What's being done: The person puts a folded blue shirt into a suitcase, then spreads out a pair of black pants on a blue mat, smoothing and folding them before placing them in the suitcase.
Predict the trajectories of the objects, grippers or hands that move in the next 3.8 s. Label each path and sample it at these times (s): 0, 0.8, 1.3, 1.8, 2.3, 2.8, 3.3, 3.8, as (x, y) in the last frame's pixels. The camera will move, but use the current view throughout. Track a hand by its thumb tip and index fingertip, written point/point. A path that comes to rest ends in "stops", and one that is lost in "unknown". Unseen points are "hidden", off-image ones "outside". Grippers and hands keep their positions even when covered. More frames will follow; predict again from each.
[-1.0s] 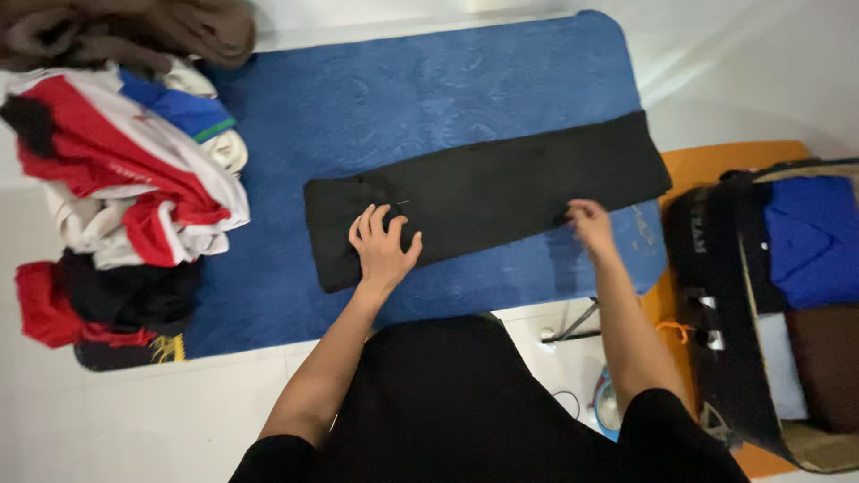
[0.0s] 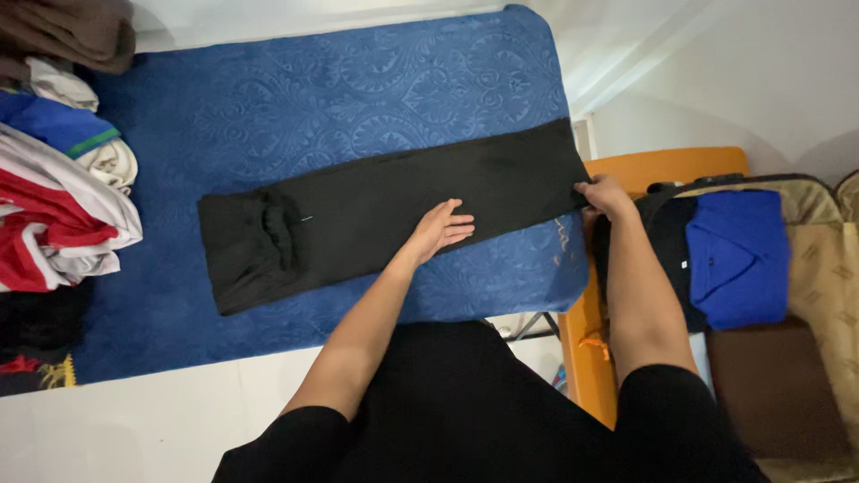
black pants: (383, 215) (353, 226) (342, 229) (338, 230) stops
left hand: (449, 203)/(459, 203) (352, 153)/(376, 159) (341, 189)/(331, 174) (326, 185)/(320, 164) (392, 215)/(385, 183) (393, 215)/(370, 175) (377, 208)/(366, 177) (230, 250)/(217, 226)
right hand: (572, 182)/(576, 187) (381, 225)/(379, 204) (344, 285)/(338, 252) (332, 291)/(327, 271) (411, 187)/(417, 156) (407, 192)/(416, 156) (426, 229)/(434, 197) (270, 242)/(299, 214)

